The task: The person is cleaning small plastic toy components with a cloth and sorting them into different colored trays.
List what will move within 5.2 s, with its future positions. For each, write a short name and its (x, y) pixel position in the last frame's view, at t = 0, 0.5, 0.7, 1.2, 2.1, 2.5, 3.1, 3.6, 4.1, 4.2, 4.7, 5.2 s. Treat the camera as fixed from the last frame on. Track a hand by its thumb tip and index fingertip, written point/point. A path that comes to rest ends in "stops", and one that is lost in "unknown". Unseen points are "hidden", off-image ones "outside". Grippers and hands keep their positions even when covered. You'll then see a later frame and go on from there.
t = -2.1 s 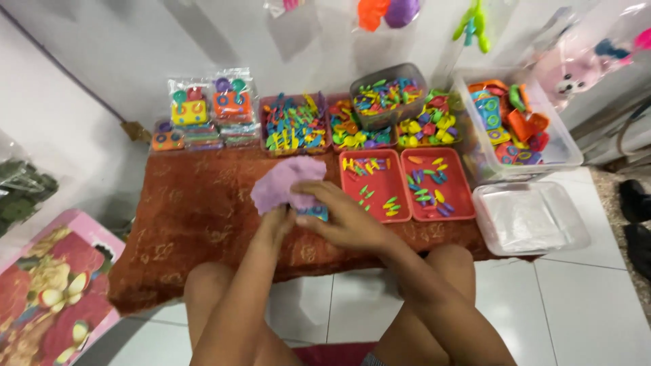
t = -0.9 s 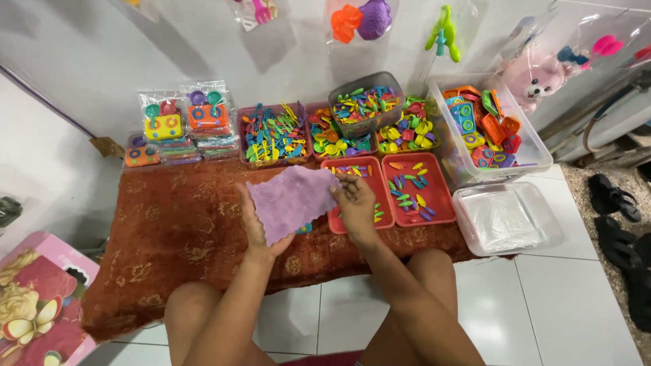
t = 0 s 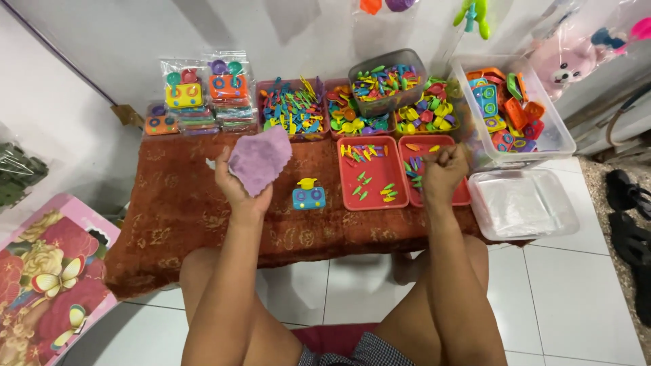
purple and grey cloth: (259, 161) (257, 161) (264, 165) (264, 166) (258, 162) (255, 154) (261, 154) (265, 153) (281, 152) (285, 152) (296, 150) (314, 158)
small teal toy pan: hidden hidden hidden hidden hidden hidden hidden hidden (374, 117) (351, 119) (305, 144) (321, 151)
left hand: (228, 143)/(239, 139) (227, 150)/(235, 147) (238, 153)/(243, 148) (241, 155)/(244, 150) (231, 147)/(237, 146) (230, 138)/(231, 139) (238, 136)/(237, 137) (243, 136)/(242, 135) (259, 131)/(264, 132) (260, 130)/(270, 131) (297, 150)/(292, 143) (315, 156)/(310, 155)
right hand: (429, 155)/(443, 163) (485, 166)/(508, 160) (477, 166)/(490, 156) (380, 188)/(376, 165) (478, 108)/(452, 100) (418, 108)/(416, 108) (378, 128)/(376, 119) (386, 127)/(386, 124) (371, 126)/(367, 118) (352, 130)/(345, 123) (328, 141)/(320, 130) (330, 153)/(333, 151)

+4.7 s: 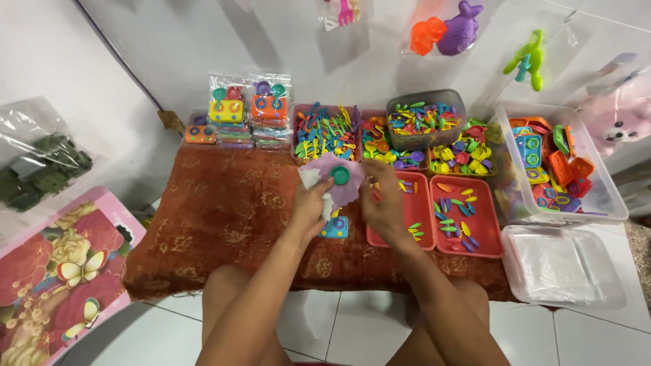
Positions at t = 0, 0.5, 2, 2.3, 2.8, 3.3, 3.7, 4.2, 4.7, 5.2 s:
purple and grey cloth: (332, 181) (349, 193) (358, 197) (358, 211) (352, 212) (363, 198) (361, 205) (366, 203) (361, 203) (360, 203)
small teal toy pan: (341, 176) (357, 186) (368, 186) hidden hidden hidden hidden hidden hidden hidden
left hand: (333, 182)/(328, 174) (351, 190)/(345, 189) (356, 198)/(352, 187) (362, 198)/(363, 191) (346, 198)/(353, 183) (364, 199)/(362, 185) (361, 200)/(359, 196) (363, 201)/(360, 204) (361, 197)/(356, 204) (362, 197)/(354, 206)
right hand: (367, 179)/(361, 167) (367, 190)/(370, 189) (376, 198)/(373, 202) (368, 202)/(370, 193) (367, 197)/(357, 195) (374, 196)/(376, 182) (370, 198)/(368, 192) (374, 198)/(369, 191) (372, 199)/(365, 192) (370, 203)/(362, 192)

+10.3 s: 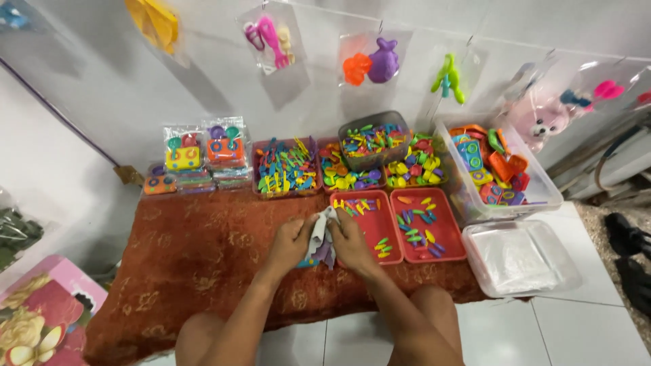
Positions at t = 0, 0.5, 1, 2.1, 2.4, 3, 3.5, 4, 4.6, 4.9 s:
purple and grey cloth: (323, 235) (321, 236) (322, 238) (321, 235) (319, 242) (318, 245) (313, 240) (301, 241) (264, 213) (250, 196)
left hand: (316, 218)/(307, 243) (317, 224)/(313, 239) (317, 218)/(309, 244) (315, 222)/(317, 230) (313, 222)/(312, 235) (305, 225)/(305, 240) (292, 222)/(294, 239) (289, 219)/(290, 240) (231, 193)/(247, 192) (216, 191)/(233, 183)
right hand: (330, 223)/(322, 220) (329, 226)/(320, 220) (327, 226)/(316, 223) (329, 226)/(317, 221) (327, 227)/(318, 232) (320, 229)/(318, 242) (330, 218)/(327, 227) (321, 227)/(325, 215) (328, 232)/(327, 229) (327, 221)/(333, 233)

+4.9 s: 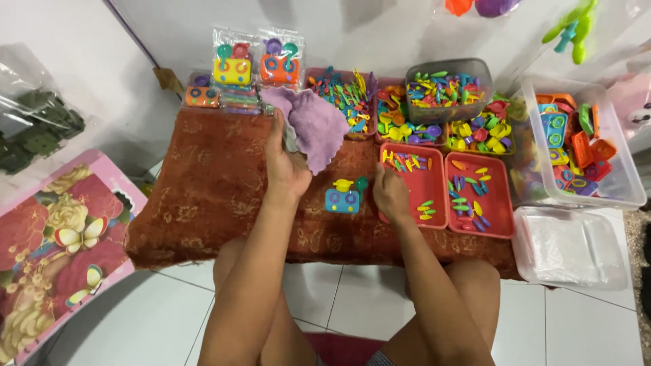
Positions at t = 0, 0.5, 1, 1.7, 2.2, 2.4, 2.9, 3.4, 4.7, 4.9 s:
purple and grey cloth: (310, 125) (295, 102) (282, 105) (307, 119) (343, 144) (356, 150) (383, 173) (387, 160) (383, 174) (382, 176)
yellow toy utensil set: hidden hidden hidden (378, 116) (363, 143) (369, 149) (377, 168) (387, 163) hidden hidden
left hand: (276, 112)/(291, 106) (285, 100)/(281, 94) (255, 95)/(262, 91) (299, 117)/(307, 115) (352, 143)/(345, 150) (356, 143)/(349, 145) (367, 160)/(364, 159) (379, 156)/(376, 154) (379, 174)/(376, 162) (379, 172)/(379, 160)
right hand: (378, 169)/(379, 183) (362, 141)/(367, 149) (333, 116)/(332, 108) (360, 104)/(360, 99) (364, 173)/(362, 167) (398, 173)/(399, 163) (403, 169)/(392, 163) (407, 165)/(408, 162) (392, 167)/(397, 169) (390, 171)/(401, 170)

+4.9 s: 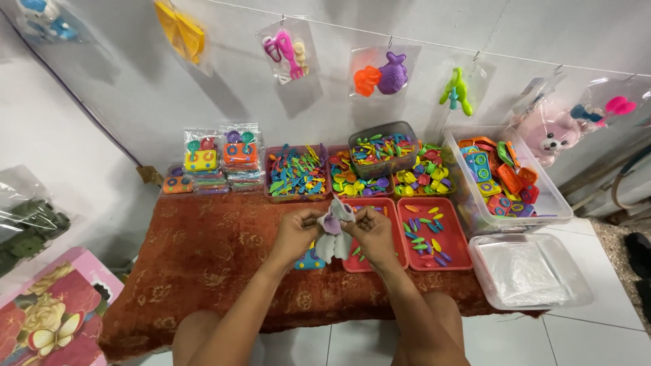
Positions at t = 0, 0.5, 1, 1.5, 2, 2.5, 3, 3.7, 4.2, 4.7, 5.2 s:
purple and grey cloth: (334, 230) (327, 229) (331, 228) (333, 223) (331, 220) (327, 217) (328, 215) (326, 214) (326, 216) stops
left hand: (330, 226)/(329, 216) (319, 228)/(317, 215) (325, 232)/(320, 222) (328, 228)/(325, 222) (330, 226)/(327, 224) (330, 231)/(322, 213) (329, 228)/(321, 217) (327, 232)/(322, 219) (330, 233)/(325, 223) (329, 230)/(329, 231) (328, 223)/(325, 231)
right hand: (339, 224)/(348, 222) (329, 231)/(333, 223) (333, 230)/(335, 220) (341, 226)/(336, 225) (343, 223)/(339, 219) (336, 224)/(339, 221) (353, 213)/(346, 216) (338, 223)/(340, 225) (340, 219)/(338, 229) (342, 217)/(338, 220) (338, 227)/(339, 225)

